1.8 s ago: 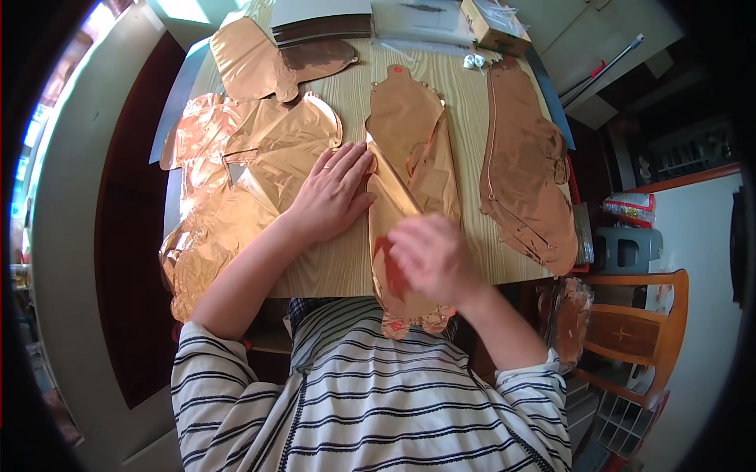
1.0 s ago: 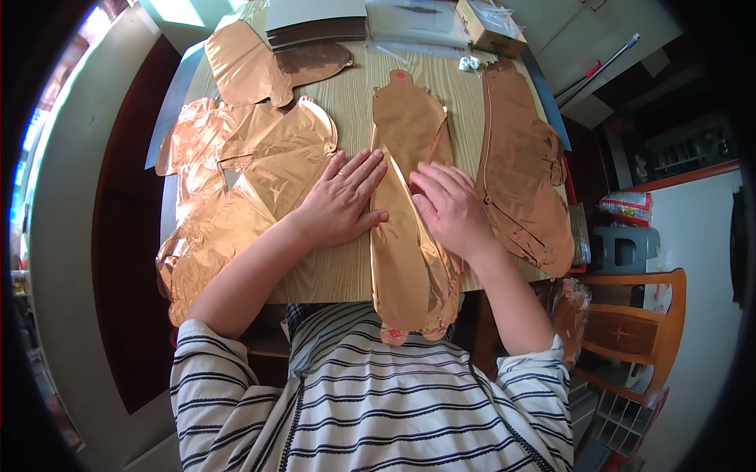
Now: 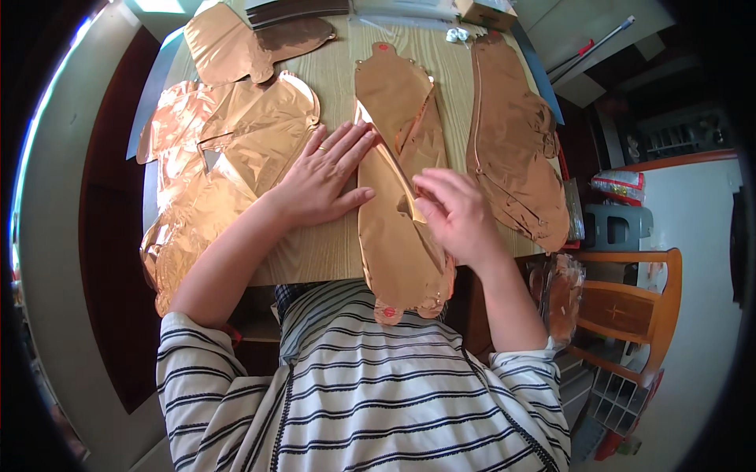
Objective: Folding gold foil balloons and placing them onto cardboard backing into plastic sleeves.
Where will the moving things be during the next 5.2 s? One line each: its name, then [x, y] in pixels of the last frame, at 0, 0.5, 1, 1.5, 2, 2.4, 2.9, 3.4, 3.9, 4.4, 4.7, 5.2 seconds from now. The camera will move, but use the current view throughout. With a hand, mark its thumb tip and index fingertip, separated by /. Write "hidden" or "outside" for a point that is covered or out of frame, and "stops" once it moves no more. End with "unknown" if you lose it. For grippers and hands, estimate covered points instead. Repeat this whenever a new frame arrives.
left hand: [369, 192]/[371, 132] [373, 212]/[375, 147] [379, 210]/[377, 146] [380, 210]/[378, 146] [376, 212]/[378, 147] [376, 210]/[378, 147] [378, 210]/[378, 147] [377, 210]/[379, 147] [385, 215]/[387, 147] [374, 138]/[362, 84] [364, 83]/[342, 46] [387, 180]/[387, 149]
right hand: [417, 205]/[418, 182] [432, 203]/[428, 186] [377, 278]/[369, 250] [433, 271]/[447, 271] [462, 221]/[481, 215] [460, 221]/[478, 198] [450, 225]/[447, 197] [411, 248]/[408, 220] [382, 273]/[382, 237] [382, 277]/[380, 239] [377, 277]/[380, 239] [376, 282]/[379, 246]

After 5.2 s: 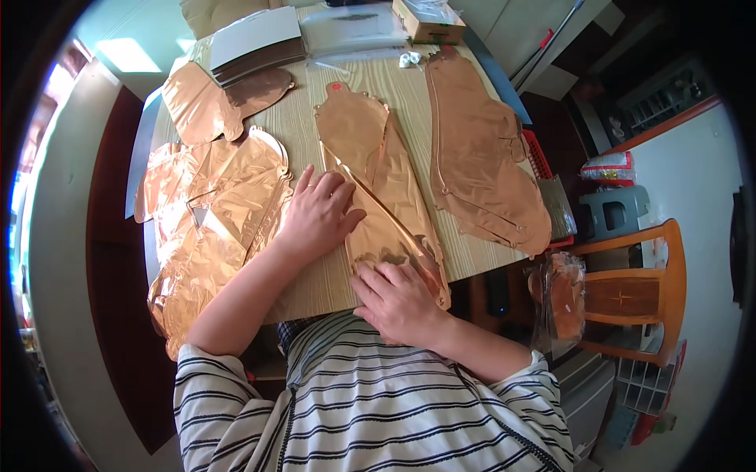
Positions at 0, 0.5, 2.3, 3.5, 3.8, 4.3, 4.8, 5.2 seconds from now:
folded gold foil balloon: [378, 201] [378, 202] [374, 200] [375, 193] [374, 191] [373, 185] [369, 179] [369, 179]
left hand: [359, 215]/[353, 186] [375, 221]/[355, 179] [400, 149]/[399, 125] [381, 228]/[351, 173] [380, 231]/[351, 174] [280, 87]/[276, 69] [271, 47]/[268, 47] [272, 42]/[264, 48]
right hand: [361, 312]/[358, 278] [404, 264]/[409, 222] [399, 256]/[408, 205] [391, 148]/[390, 124] [389, 154]/[392, 124] [398, 144]/[400, 120] [404, 150]/[404, 129] [364, 111]/[362, 102]

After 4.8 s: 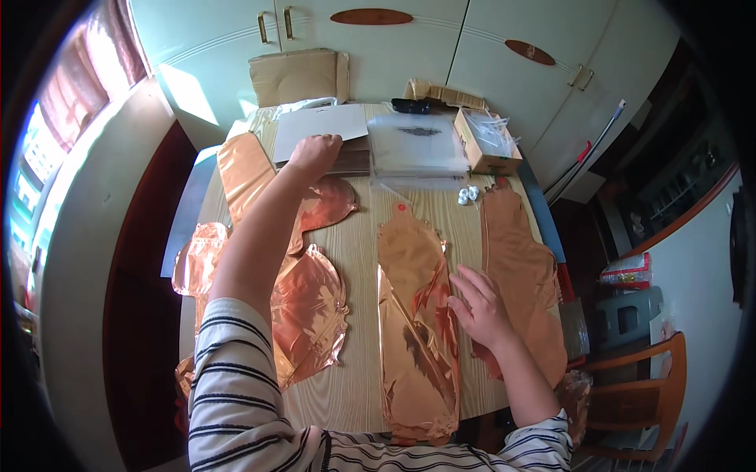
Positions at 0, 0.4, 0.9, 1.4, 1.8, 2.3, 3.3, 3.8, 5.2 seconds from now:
folded gold foil balloon: [417, 319] [417, 319] [417, 319] [417, 319] [417, 319] [417, 319] [401, 376] [407, 410] [415, 371]
cardboard backing card printed FALL: [321, 127] [327, 126] [364, 169] [369, 170] [361, 150] [436, 152] [418, 343] [426, 378] [464, 403]
cardboard backing card: hidden hidden hidden hidden hidden [319, 129] [323, 156] stops
left hand: [335, 150]/[331, 148] [338, 147]/[329, 151] [342, 189]/[329, 176] [310, 174]/[313, 173] [308, 151]/[305, 152] [284, 135]/[274, 136] [366, 378]/[378, 351] [363, 430]/[387, 398] [383, 425]/[374, 425]
right hand: [452, 299]/[455, 277] [425, 262]/[424, 251] [385, 180]/[386, 179] [429, 202]/[421, 208] [404, 180]/[405, 192] [473, 185]/[467, 186] [426, 432]/[424, 408] [436, 448]/[432, 444] [425, 440]/[432, 436]

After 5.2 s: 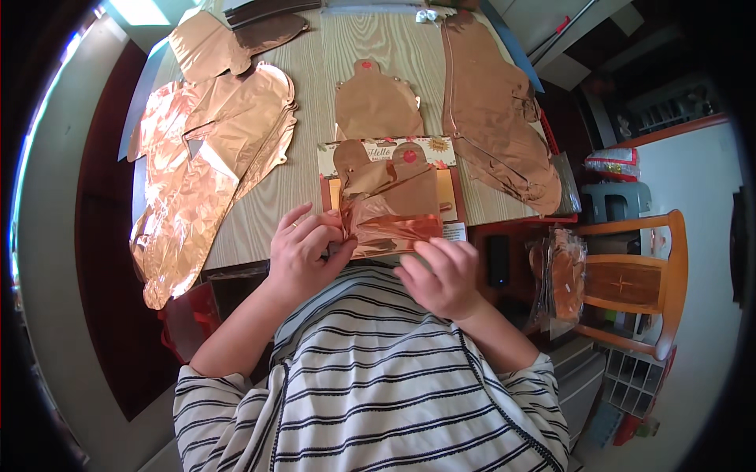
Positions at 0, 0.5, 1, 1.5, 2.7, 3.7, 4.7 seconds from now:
folded gold foil balloon: [385, 183] [416, 136] [379, 170] [375, 167] [376, 199] [373, 192] [362, 191]
cardboard backing card printed FALL: [444, 195] [472, 123] [319, 193] [304, 166] [306, 175] [302, 194] [302, 194]
left hand: [350, 242]/[338, 238] [355, 255]/[342, 221] [363, 260]/[378, 238] [342, 224]/[351, 198] [336, 262]/[339, 226] [333, 261]/[347, 255] [330, 255]/[334, 254]
right hand: [405, 261]/[412, 247] [455, 214]/[456, 210] [420, 230]/[410, 216] [456, 228]/[469, 187] [412, 250]/[400, 253] [422, 236]/[419, 245] [418, 235]/[410, 244]

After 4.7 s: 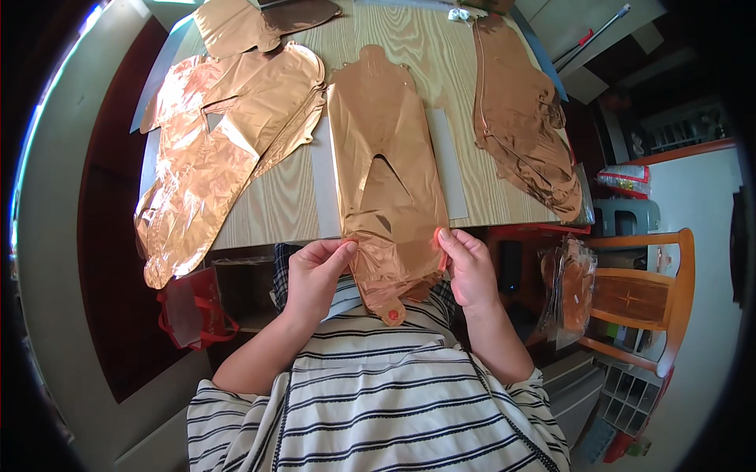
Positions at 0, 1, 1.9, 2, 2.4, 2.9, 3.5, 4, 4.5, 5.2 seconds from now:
folded gold foil balloon: [385, 183] [391, 187] [393, 163] [393, 162] [387, 153] [388, 158] [393, 152] [398, 133] [405, 125] [411, 142]
cardboard backing card printed FALL: [324, 175] [326, 164] [329, 172] [329, 170] [327, 166] [326, 168] [311, 132] [341, 127] [475, 142] [475, 142]
left hand: [350, 244]/[353, 244] [357, 240]/[362, 213] [345, 242]/[355, 220] [344, 243]/[354, 219] [347, 237]/[355, 214] [342, 245]/[353, 224] [327, 188]/[338, 171] [351, 211]/[367, 199] [376, 210]/[395, 178] [421, 90]/[440, 54]
right hand: [442, 231]/[433, 240] [440, 228]/[433, 241] [437, 241]/[436, 219] [436, 240]/[435, 219] [441, 228]/[434, 206] [442, 236]/[431, 212] [479, 197]/[480, 177] [458, 211]/[455, 183] [382, 252]/[369, 202] [396, 248]/[369, 203]

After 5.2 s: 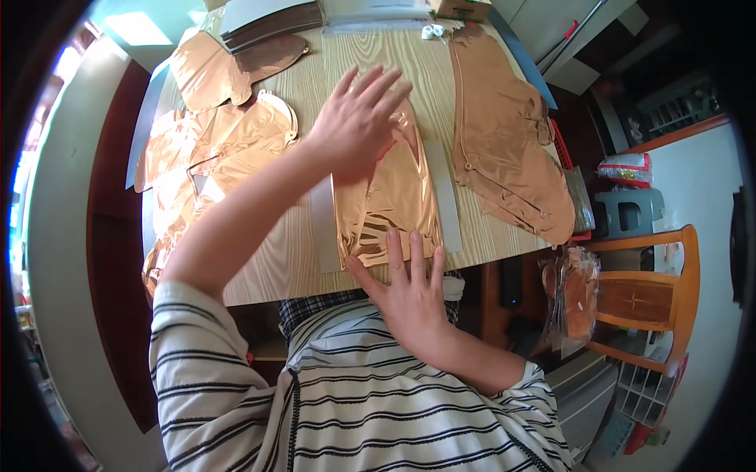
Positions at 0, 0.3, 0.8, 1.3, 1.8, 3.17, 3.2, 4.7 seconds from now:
folded gold foil balloon: [387, 189] [383, 184] [374, 213] [366, 213] [342, 197] [373, 281] [372, 281] [383, 318]
cardboard backing card printed FALL: [442, 195] [442, 195] [436, 237] [433, 212] [468, 201] [314, 345] [311, 346] [314, 383]
left hand: [394, 129]/[408, 86] [386, 292]/[390, 225] [367, 304]/[382, 258] [353, 278]/[363, 254] [330, 283]/[330, 250] [276, 282]/[263, 233] [273, 282]/[261, 235] [325, 328]/[330, 304]
right hand: [385, 291]/[353, 256] [396, 298]/[394, 274] [434, 280]/[436, 293] [453, 246]/[448, 244] [505, 248]/[504, 235] [445, 341]/[436, 319] [443, 341]/[435, 321] [438, 334]/[438, 296]

